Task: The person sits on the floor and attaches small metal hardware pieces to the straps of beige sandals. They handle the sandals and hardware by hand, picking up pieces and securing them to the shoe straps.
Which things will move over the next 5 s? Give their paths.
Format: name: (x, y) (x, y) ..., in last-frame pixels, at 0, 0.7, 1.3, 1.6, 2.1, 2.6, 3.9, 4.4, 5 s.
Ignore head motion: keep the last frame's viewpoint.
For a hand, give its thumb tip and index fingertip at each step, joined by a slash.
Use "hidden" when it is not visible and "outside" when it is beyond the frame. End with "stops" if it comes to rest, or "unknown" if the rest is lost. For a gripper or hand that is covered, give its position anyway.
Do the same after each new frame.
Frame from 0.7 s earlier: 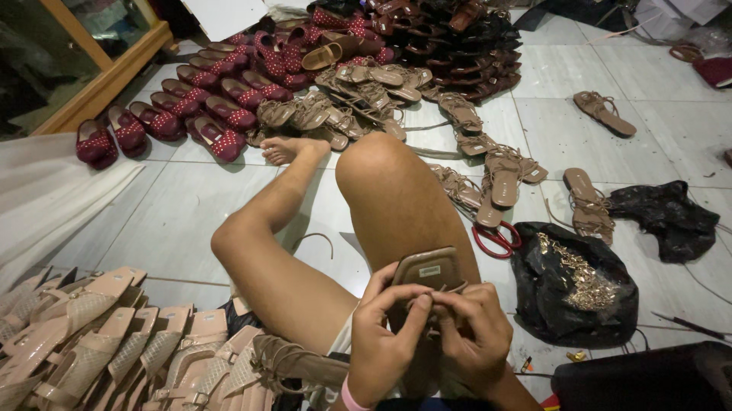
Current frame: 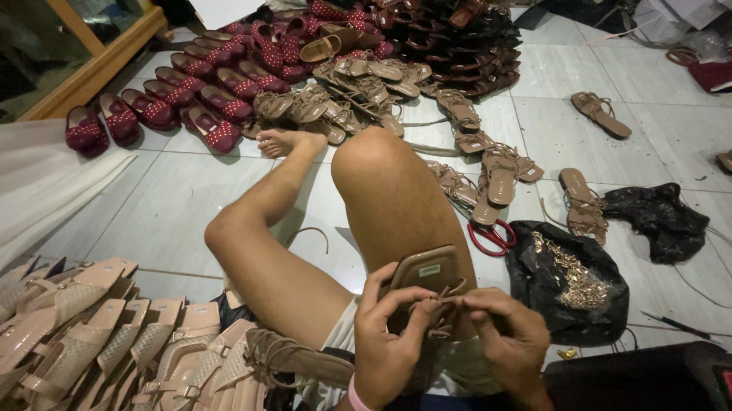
beige strappy sandal: (426, 299) (419, 298) (420, 297) (421, 297) (422, 300) (425, 299) (425, 289) (413, 388) (415, 382)
small gold metal strap tip: (450, 300) (441, 298) (449, 297) (453, 296) (459, 295) (460, 298) (453, 289) (444, 390) (443, 385)
left hand: (431, 302)/(428, 294) (430, 307)/(424, 298) (424, 305)/(422, 294) (426, 306)/(423, 295) (433, 313)/(427, 300) (436, 316)/(431, 303) (439, 304)/(439, 289) (421, 409)/(423, 396) (429, 398)/(430, 383)
right hand: (470, 308)/(468, 297) (453, 303)/(450, 293) (452, 303)/(449, 294) (458, 304)/(454, 295) (471, 300)/(467, 291) (473, 299)/(470, 271) (460, 286)/(455, 281) (453, 383)/(446, 382) (452, 379)/(446, 381)

